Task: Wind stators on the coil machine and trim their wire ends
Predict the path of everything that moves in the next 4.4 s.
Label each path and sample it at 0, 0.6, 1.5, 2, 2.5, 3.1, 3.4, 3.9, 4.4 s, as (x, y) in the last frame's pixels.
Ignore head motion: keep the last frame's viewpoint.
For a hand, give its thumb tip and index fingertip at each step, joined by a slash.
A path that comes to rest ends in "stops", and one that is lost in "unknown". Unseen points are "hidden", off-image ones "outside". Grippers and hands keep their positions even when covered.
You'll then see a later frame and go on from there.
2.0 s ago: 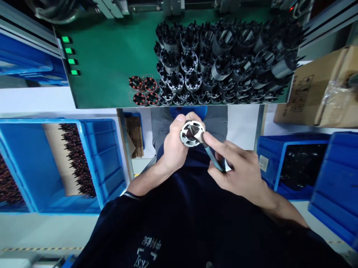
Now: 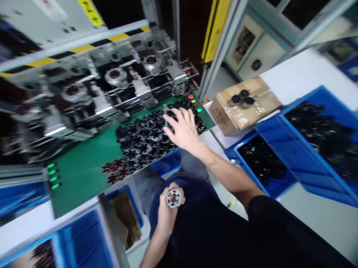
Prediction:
round steel stator core: (173, 198) (170, 178) (184, 176) (176, 178) (175, 182) (190, 180) (227, 131) (244, 104) hidden
black plastic stator end cap: hidden hidden (200, 172) (185, 176) (181, 181) (200, 183) (231, 134) (246, 106) hidden
left hand: (169, 185)/(175, 196) (168, 171)/(173, 175) (170, 167)/(191, 169) (168, 172)/(182, 160) (171, 178)/(184, 164) (196, 179)/(185, 156) (186, 177)/(172, 154) (169, 192)/(161, 181) (149, 197)/(145, 191)
right hand: (164, 128)/(162, 117) (250, 149)/(251, 144) (200, 184)/(203, 171) (183, 189)/(184, 179) (182, 192)/(180, 176) (192, 188)/(184, 173) (222, 139)/(225, 128) (236, 111)/(244, 102) (241, 104)/(234, 100)

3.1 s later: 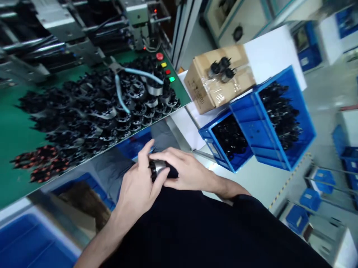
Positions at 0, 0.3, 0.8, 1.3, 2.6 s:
round steel stator core: (159, 169) (205, 110) (225, 79) hidden hidden
black plastic stator end cap: (171, 171) (209, 113) (226, 81) hidden hidden
bunch of three black-capped stators: (222, 69) (222, 69) (222, 69) (218, 73) (66, 116)
left hand: (166, 167)/(153, 139) (155, 165)/(135, 138) (136, 181)/(126, 169) (110, 189)/(106, 181) (51, 192)/(59, 191)
right hand: (163, 177)/(150, 163) (199, 119)/(203, 105) (216, 86)/(225, 75) (222, 78)/(215, 72) (85, 115)/(78, 123)

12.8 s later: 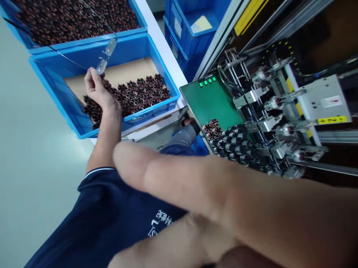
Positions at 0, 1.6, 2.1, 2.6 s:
clear eyeglasses: (106, 57) (108, 57) (116, 61) (204, 111)
left hand: (90, 74)/(93, 70) (77, 66)/(94, 70) (94, 74)/(96, 70) (187, 99)/(185, 102)

